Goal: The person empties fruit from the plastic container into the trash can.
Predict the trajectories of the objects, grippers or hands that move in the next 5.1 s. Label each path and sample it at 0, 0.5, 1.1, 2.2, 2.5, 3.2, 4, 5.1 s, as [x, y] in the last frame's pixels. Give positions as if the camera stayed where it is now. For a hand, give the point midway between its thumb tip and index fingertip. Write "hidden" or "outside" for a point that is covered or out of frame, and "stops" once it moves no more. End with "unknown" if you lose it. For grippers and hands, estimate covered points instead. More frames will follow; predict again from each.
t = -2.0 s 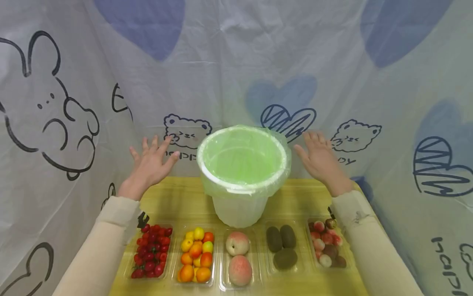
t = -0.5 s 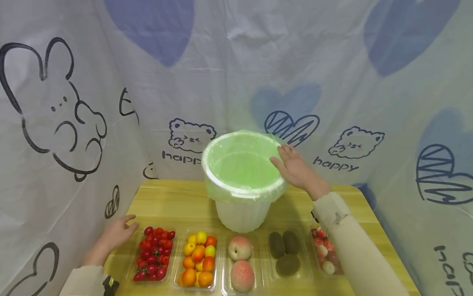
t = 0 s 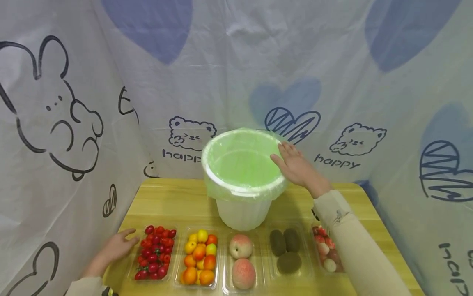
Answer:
clear plastic container for red berries: [154, 252] [154, 252] [154, 253] [154, 253] [154, 253] [157, 242] [164, 202] [179, 162]
bunch of red cherries and strawberries: [155, 252] [155, 252] [155, 252] [155, 252] [155, 252] [157, 240] [165, 199] [179, 161]
left hand: [140, 228] [144, 234] [145, 238] [145, 241] [146, 241] [145, 231] [149, 191] [162, 156]

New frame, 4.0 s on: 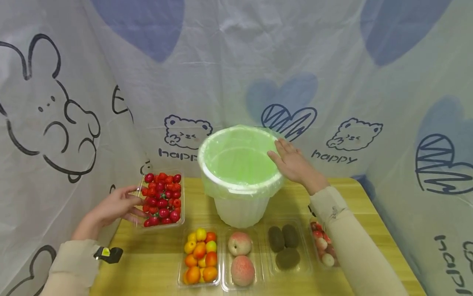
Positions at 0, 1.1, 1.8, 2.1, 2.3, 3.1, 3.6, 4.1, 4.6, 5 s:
clear plastic container for red berries: [161, 201] [175, 161] [202, 136] [210, 133] [215, 132] [228, 137] [229, 137] [229, 136] [228, 135] [230, 132]
bunch of red cherries and strawberries: [162, 199] [175, 160] [201, 136] [210, 134] [215, 133] [229, 139] [230, 139] [229, 144] [229, 142] [230, 139]
left hand: [146, 191] [158, 155] [185, 133] [195, 131] [200, 128] [212, 130] stops

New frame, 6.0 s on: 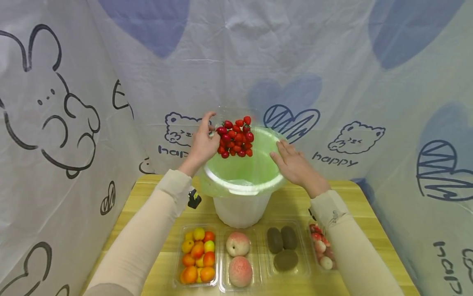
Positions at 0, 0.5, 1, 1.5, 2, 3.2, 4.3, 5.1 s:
clear plastic container for red berries: [235, 130] [234, 128] [234, 128] [235, 131] [236, 132] [236, 132] [220, 132] [191, 135]
left hand: [217, 125] [217, 124] [216, 124] [217, 125] [218, 124] [217, 120] [200, 116] [179, 128]

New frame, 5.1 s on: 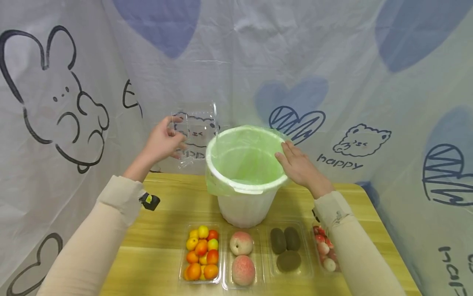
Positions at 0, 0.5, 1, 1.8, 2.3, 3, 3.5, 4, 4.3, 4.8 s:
clear plastic container for red berries: [197, 135] [177, 151] [170, 171] [157, 210] [153, 229] [152, 244] stops
left hand: [185, 128] [165, 141] [160, 158] [150, 199] [147, 218] [144, 229] [142, 235] [140, 230] [140, 218] [164, 219]

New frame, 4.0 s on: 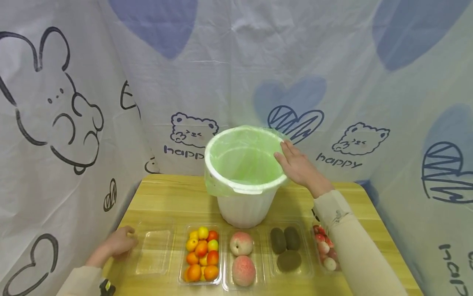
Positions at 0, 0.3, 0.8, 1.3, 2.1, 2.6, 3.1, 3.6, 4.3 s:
clear plastic container for apricots: [202, 255] [202, 255] [202, 255] [202, 255] [202, 255] [202, 254] [203, 254] [202, 247] [197, 236]
bunch of orange and yellow apricots: [202, 254] [202, 254] [202, 254] [202, 254] [202, 254] [202, 253] [204, 253] [202, 246] [198, 235]
left hand: [139, 231] [139, 219] [163, 220] [179, 232] [185, 242] [188, 246] [190, 248] [188, 239] [184, 229]

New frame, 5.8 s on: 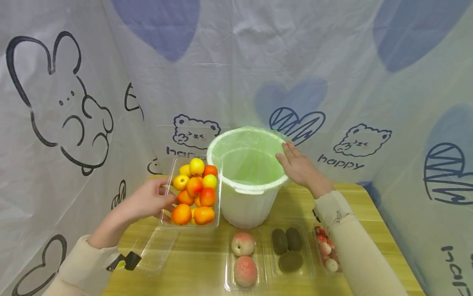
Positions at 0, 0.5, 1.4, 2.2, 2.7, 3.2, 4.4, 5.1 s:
clear plastic container for apricots: [193, 193] [201, 163] [227, 136] [238, 137] [240, 136] [242, 135] [241, 130] [243, 129]
bunch of orange and yellow apricots: [194, 192] [203, 162] [228, 137] [239, 138] [240, 138] [242, 142] [241, 134] [242, 134]
left hand: [181, 191] [190, 165] [213, 144] [222, 135] [223, 132] [224, 132] [224, 126] [225, 125]

